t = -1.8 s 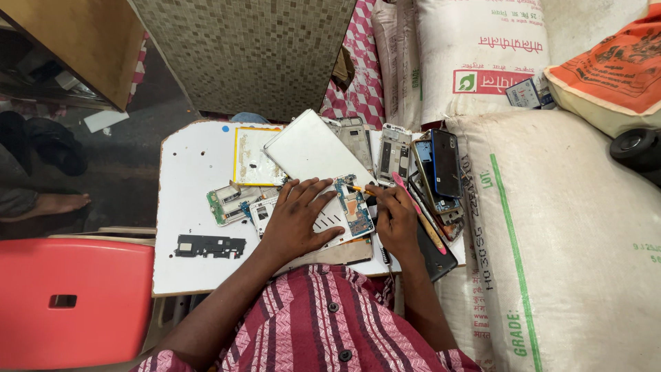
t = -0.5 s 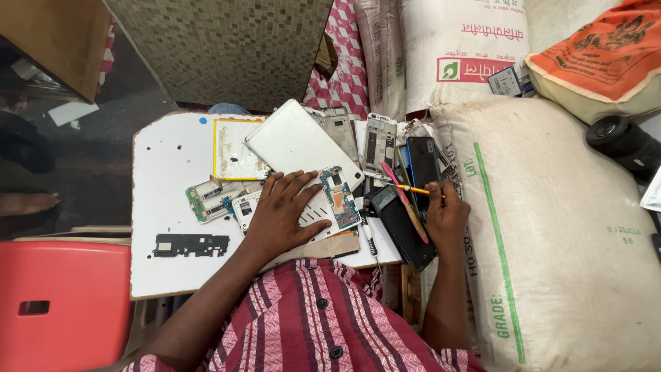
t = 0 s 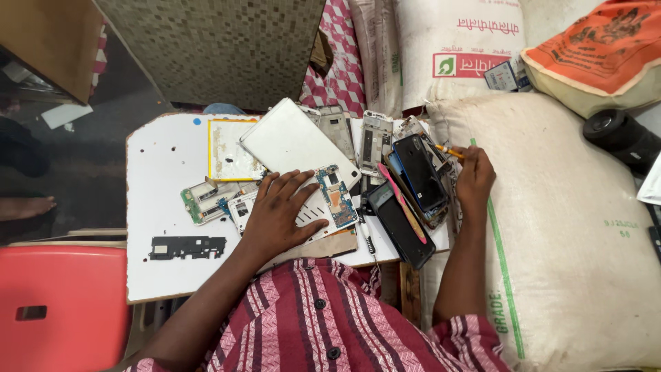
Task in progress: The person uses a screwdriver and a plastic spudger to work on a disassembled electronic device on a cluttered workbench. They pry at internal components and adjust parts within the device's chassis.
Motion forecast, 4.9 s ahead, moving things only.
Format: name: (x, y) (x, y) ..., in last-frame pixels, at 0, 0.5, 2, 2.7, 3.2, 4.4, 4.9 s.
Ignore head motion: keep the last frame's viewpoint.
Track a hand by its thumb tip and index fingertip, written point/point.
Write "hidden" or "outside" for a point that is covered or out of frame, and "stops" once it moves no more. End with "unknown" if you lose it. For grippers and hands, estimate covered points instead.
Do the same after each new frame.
orange-handled screwdriver: (448, 151) (424, 169) (317, 209) (321, 207) (325, 209) (341, 216) (340, 216)
white tablet chassis with blue circuit board: (292, 207) (292, 207) (273, 210) stops
black smartphone: (400, 225) (383, 244) (390, 244) stops
left hand: (325, 224)/(315, 185) (323, 223)/(313, 185) (310, 222)/(295, 187) stops
right hand: (471, 147)/(459, 153) (446, 163)/(437, 171) (313, 216)/(307, 199) (316, 212)/(313, 195) (319, 212)/(315, 195) (335, 215)/(327, 206) (335, 216)/(327, 209)

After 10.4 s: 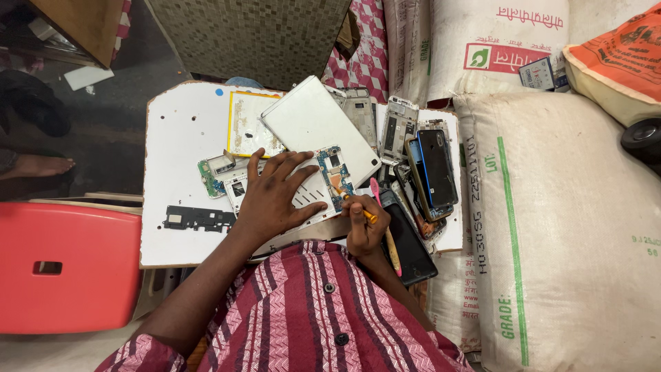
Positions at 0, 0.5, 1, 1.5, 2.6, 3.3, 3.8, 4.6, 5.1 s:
orange-handled screwdriver: (357, 207) (357, 206) (355, 205) (354, 206) (357, 207) (345, 196) (342, 195) stops
right hand: (357, 202)/(345, 205) (357, 202)/(346, 205) (354, 201)/(343, 202) (348, 202)/(340, 196) (352, 201)/(340, 199) (340, 201)/(334, 186) (335, 200)/(331, 179) stops

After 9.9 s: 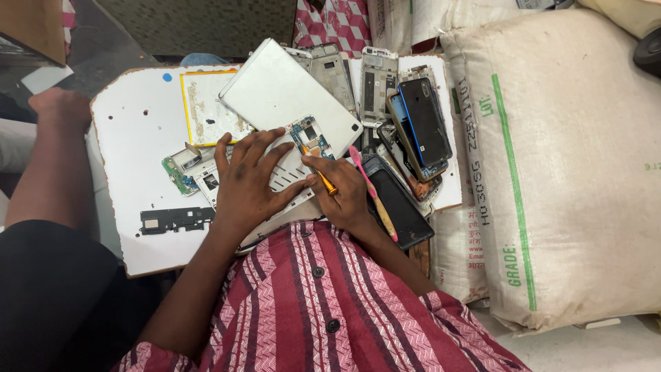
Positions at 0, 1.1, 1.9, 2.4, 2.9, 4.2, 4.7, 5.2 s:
orange-handled screwdriver: (320, 174) (321, 173) (321, 173) (322, 171) (318, 178) (278, 197) stops
pink toothbrush: (374, 194) (374, 194) (374, 194) (374, 194) (374, 194) (367, 188) (344, 170) (345, 166)
black smartphone: (395, 202) (395, 202) (395, 202) (395, 202) (395, 202) (379, 206) stops
left hand: (308, 184)/(288, 146) (311, 183)/(289, 146) (310, 183)/(290, 146) (309, 184)/(289, 145) (305, 184)/(289, 144) (289, 181)/(291, 144) (304, 179)/(291, 143) (306, 180)/(289, 150)
right hand: (310, 176)/(306, 159) (310, 176)/(306, 158) (311, 177)/(306, 158) (313, 176)/(308, 156) (302, 182)/(302, 162) (359, 190)/(364, 173) (332, 172)/(326, 155) (337, 166)/(327, 154)

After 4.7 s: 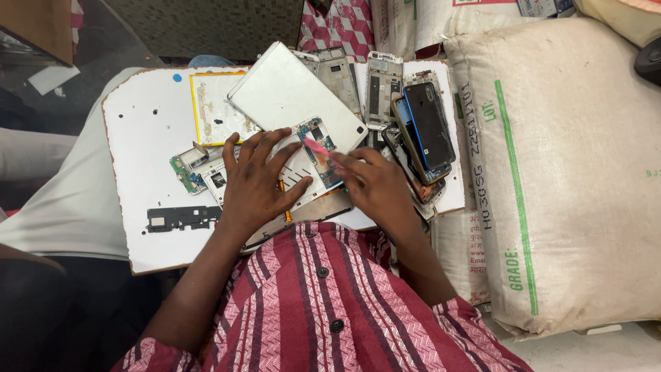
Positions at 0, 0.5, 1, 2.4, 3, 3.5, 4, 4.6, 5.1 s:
pink toothbrush: (349, 172) (350, 168) (340, 162) (361, 195) (365, 189) (358, 186) (360, 187) (355, 186) (341, 161)
right hand: (338, 173)/(331, 156) (343, 167)/(332, 156) (334, 164)/(324, 149) (353, 198)/(344, 184) (357, 192)/(351, 181) (348, 188)/(340, 174) (349, 189)/(341, 176) (350, 188)/(338, 174) (337, 162)/(325, 144)

